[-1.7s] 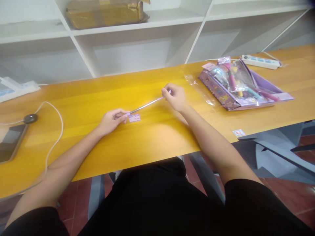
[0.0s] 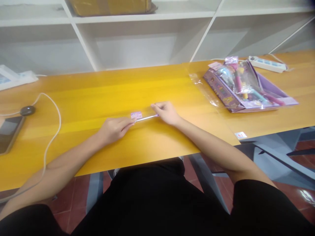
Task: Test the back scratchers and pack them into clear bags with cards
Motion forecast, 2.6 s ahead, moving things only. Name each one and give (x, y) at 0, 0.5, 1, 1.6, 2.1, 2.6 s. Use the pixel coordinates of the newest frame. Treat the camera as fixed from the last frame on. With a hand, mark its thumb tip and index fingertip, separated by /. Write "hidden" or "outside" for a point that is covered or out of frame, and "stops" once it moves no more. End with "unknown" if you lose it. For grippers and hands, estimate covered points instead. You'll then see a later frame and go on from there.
purple telescopic back scratcher: (143, 119) (142, 123) (143, 125) (145, 124) (138, 115) (135, 118)
left hand: (132, 124)/(134, 122) (129, 128)/(140, 126) (134, 127)/(139, 128) (133, 128)/(143, 127) (129, 118)/(131, 114) (132, 121)/(131, 120)
right hand: (149, 104)/(161, 113) (144, 109)/(158, 118) (142, 112)/(157, 120) (143, 110)/(157, 120) (144, 115)/(145, 115) (142, 119)/(142, 120)

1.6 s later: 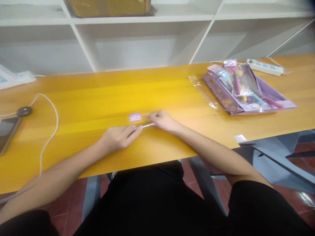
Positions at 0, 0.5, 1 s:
purple telescopic back scratcher: (143, 127) (137, 117) (134, 121)
left hand: (131, 130)/(142, 130) (128, 120)/(130, 117) (130, 123)/(129, 122)
right hand: (141, 113)/(156, 123) (143, 118)/(144, 118) (140, 122)/(141, 123)

